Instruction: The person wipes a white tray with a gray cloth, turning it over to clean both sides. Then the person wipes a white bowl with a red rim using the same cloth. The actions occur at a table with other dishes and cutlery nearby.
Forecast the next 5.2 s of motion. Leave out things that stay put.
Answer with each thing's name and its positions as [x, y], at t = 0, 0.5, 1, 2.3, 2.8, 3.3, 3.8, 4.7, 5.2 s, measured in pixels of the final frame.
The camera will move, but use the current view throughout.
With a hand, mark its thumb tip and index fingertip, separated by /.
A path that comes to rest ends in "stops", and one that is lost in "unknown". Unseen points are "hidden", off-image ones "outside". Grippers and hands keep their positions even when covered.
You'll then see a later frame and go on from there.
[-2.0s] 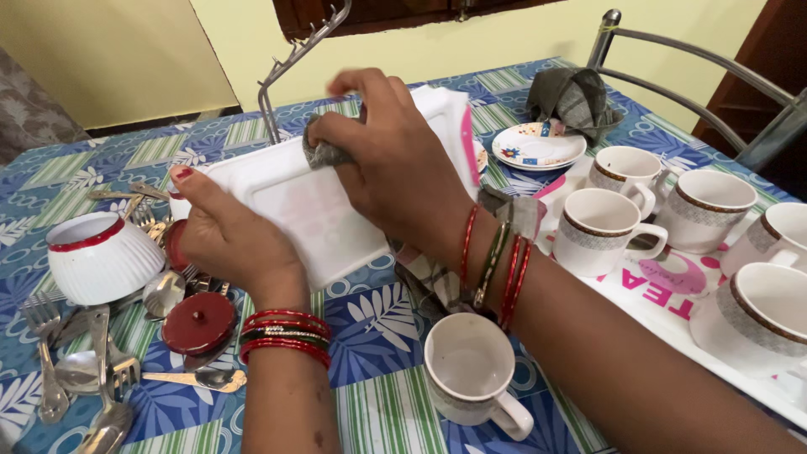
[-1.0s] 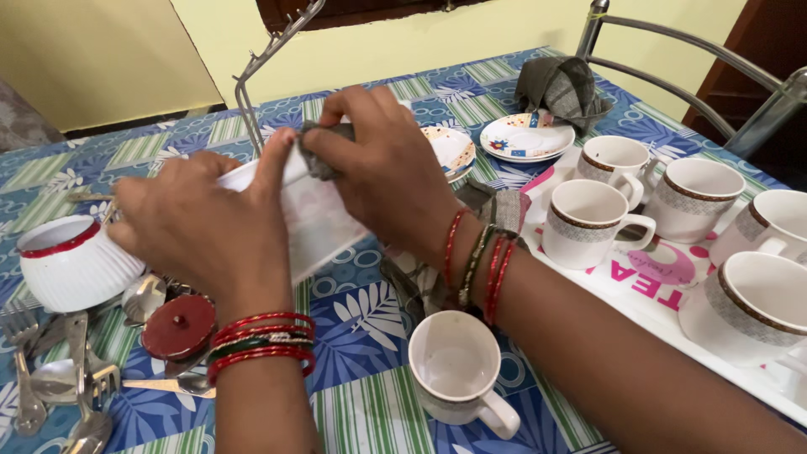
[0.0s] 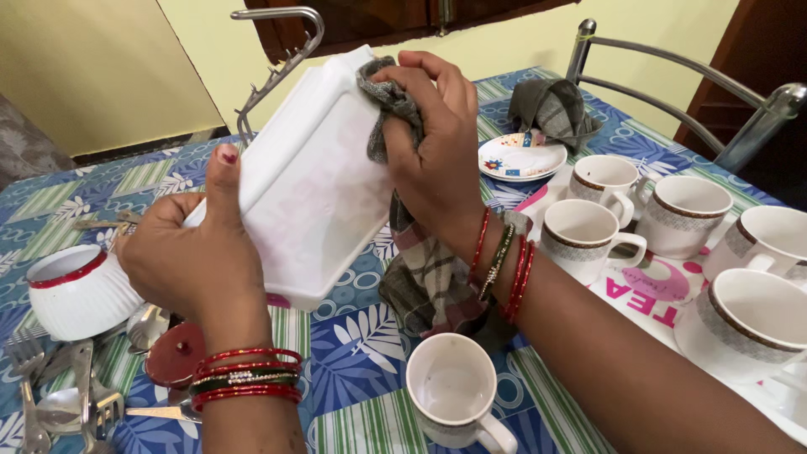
white tray with pink handles and TEA print: [315, 183] [298, 185] [308, 182] [300, 159] [279, 170] [272, 171] [295, 167] [298, 143] [300, 136]
gray checked cloth: [422, 259] [418, 279] [417, 284] [468, 232] [484, 239] [481, 250] [495, 243] [491, 251] [490, 243]
left hand: [230, 146]/[226, 220] [248, 112]/[212, 210] [197, 152]/[263, 211] [173, 176]/[244, 156] [156, 199]/[220, 169] [142, 202]/[207, 159] [175, 176]/[234, 153] [296, 193]/[330, 188] [291, 181]/[321, 178]
right hand: [404, 125]/[385, 87] [360, 135]/[325, 95] [361, 145]/[314, 90] [301, 214]/[274, 190] [362, 205]/[326, 172] [353, 224]/[317, 196] [392, 202]/[361, 155] [364, 228]/[343, 184] [368, 249]/[328, 219]

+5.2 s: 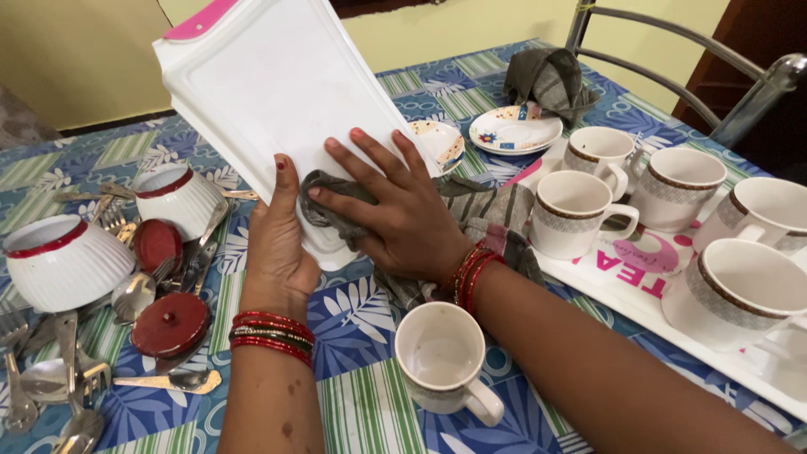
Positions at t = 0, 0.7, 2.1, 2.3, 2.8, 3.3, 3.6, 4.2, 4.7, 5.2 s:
white tray with pink handles and TEA print: [288, 111] [288, 120] [259, 113] [251, 108] [259, 106] [264, 114] [266, 110] [270, 106] [283, 107] [306, 140]
gray checked cloth: [479, 221] [474, 223] [479, 232] [475, 231] [475, 229] [483, 231] [487, 228] [486, 228] [402, 249] [398, 247]
left hand: [279, 157]/[310, 156] [283, 161]/[307, 165] [244, 155]/[291, 153] [228, 158]/[285, 144] [237, 154]/[289, 148] [256, 154]/[292, 158] [264, 155]/[281, 160] [285, 158]/[276, 163] [302, 184]/[286, 175] [289, 176]/[279, 189]
right hand: [358, 227]/[317, 197] [366, 218]/[331, 172] [364, 202]/[339, 154] [363, 214]/[328, 168] [359, 222]/[331, 169] [381, 183]/[365, 131] [394, 178]/[379, 124] [393, 150]/[396, 116] [383, 148]/[392, 130] [373, 170]/[387, 136]

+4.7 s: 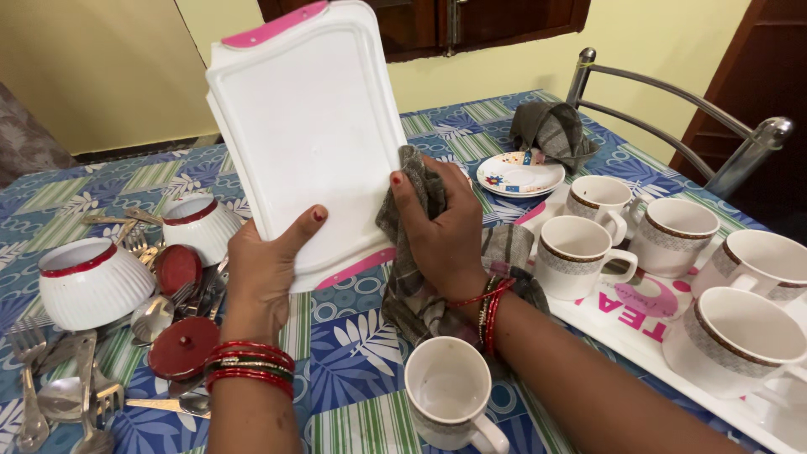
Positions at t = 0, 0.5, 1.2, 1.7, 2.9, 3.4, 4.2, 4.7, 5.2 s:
white tray with pink handles and TEA print: [310, 141] [328, 171] [344, 163] [272, 136] [277, 134] [280, 135] [286, 136] [310, 176] [328, 196]
gray checked cloth: [414, 277] [409, 275] [472, 264] [484, 264] [485, 264] [483, 262] [480, 258] [412, 315] [479, 277]
left hand: [322, 211]/[307, 202] [310, 203]/[298, 215] [308, 192]/[309, 223] [258, 179]/[278, 201] [272, 175]/[286, 190] [273, 176]/[286, 190] [273, 174]/[293, 199] [269, 180]/[286, 209] [267, 183]/[288, 205]
right hand: [400, 182]/[408, 165] [389, 201]/[403, 170] [357, 253]/[334, 217] [385, 242]/[364, 230] [384, 237]/[370, 231] [377, 253]/[362, 241] [374, 257]/[357, 249] [398, 236]/[376, 229] [376, 247]/[366, 242]

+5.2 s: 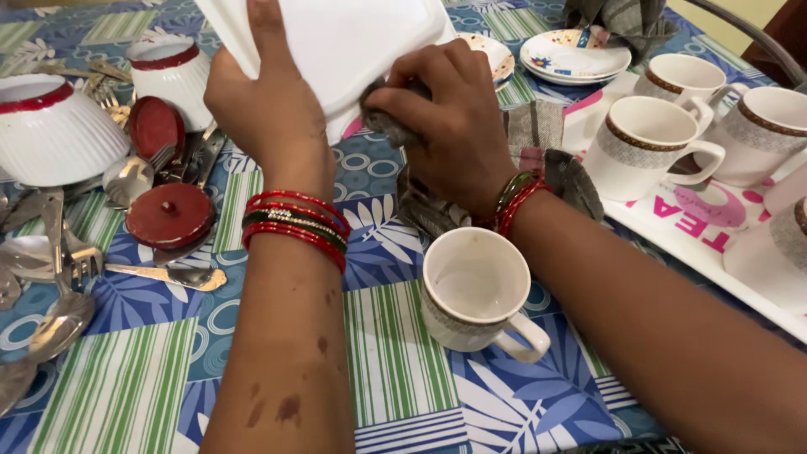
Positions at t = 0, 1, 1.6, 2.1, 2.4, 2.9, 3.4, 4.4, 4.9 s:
white tray with pink handles and TEA print: [340, 32] outside outside [388, 1] [392, 4] outside outside [239, 18] [352, 25]
gray checked cloth: [523, 154] [442, 189] [453, 174] [451, 186] [451, 187] [527, 133] [535, 140] [548, 126] [525, 132]
left hand: outside/[288, 43] outside/[310, 37] outside/[329, 82] [316, 2]/[332, 104] [316, 3]/[334, 100] outside/[323, 88] [270, 7]/[318, 91] outside [263, 36]/[287, 24]
right hand: [399, 109]/[388, 98] [426, 85]/[402, 43] [441, 59]/outside [434, 81]/[409, 8] [440, 76]/outside [412, 93]/[367, 21] [428, 89]/[395, 8] [405, 96]/[396, 40] [393, 140]/[350, 56]

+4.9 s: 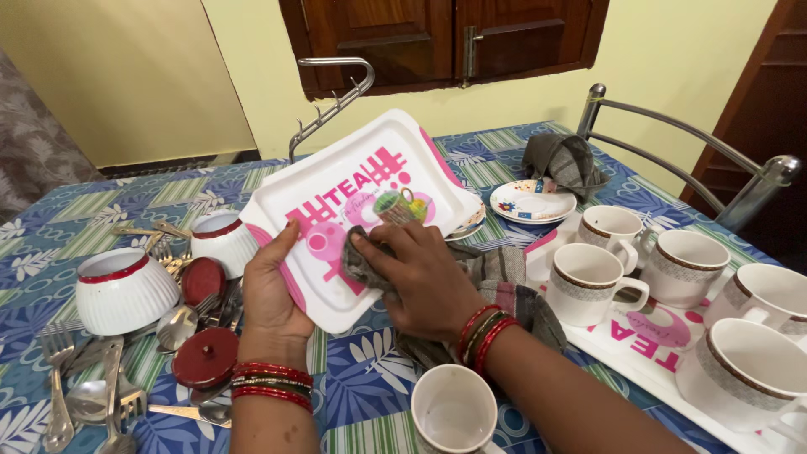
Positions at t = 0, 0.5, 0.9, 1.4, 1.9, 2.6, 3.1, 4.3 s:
white tray with pink handles and TEA print: [359, 212] [373, 218] [380, 213] [386, 220] [411, 219] [378, 220] [364, 228] [318, 269]
gray checked cloth: [492, 284] [442, 334] [439, 332] [442, 335] [512, 301] [493, 300] [506, 290] [443, 336]
left hand: [297, 226]/[313, 213] [309, 221]/[322, 208] [319, 216]/[329, 210] [319, 212]/[332, 217] [320, 198]/[337, 252] [274, 202]/[318, 233] [254, 205]/[294, 234] [223, 217]/[229, 281]
right hand: [391, 292]/[358, 238] [405, 267]/[397, 207] [400, 252]/[393, 197] [407, 242]/[404, 197] [401, 257]/[383, 203] [372, 315]/[352, 316] [401, 285]/[397, 286] [413, 254]/[430, 248]

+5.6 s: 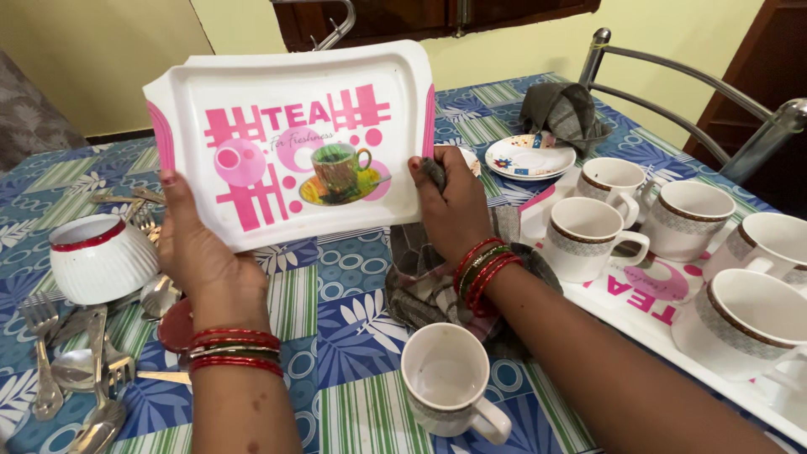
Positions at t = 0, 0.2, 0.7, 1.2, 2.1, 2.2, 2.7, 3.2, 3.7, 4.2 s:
white tray with pink handles and TEA print: [294, 145] [289, 150] [299, 127] [319, 108] [302, 114] [279, 116] [289, 119] [251, 107] [277, 85] [283, 92]
gray checked cloth: [431, 280] [429, 283] [500, 239] stops
left hand: [163, 172]/[190, 165] [170, 166]/[189, 167] [160, 158]/[185, 154] [302, 161]/[273, 150] [305, 169]/[274, 154] [290, 170]/[263, 156] [278, 172]/[257, 155] [317, 177]/[286, 148] [343, 184]/[333, 160] [339, 186]/[325, 162]
right hand: [412, 162]/[424, 167] [399, 178]/[427, 125] [382, 210]/[348, 186] [388, 204]/[364, 166] [386, 203]/[361, 167] [390, 200]/[366, 162] [382, 207]/[355, 177] [381, 221]/[364, 205] [374, 230]/[368, 197] [391, 214]/[378, 189]

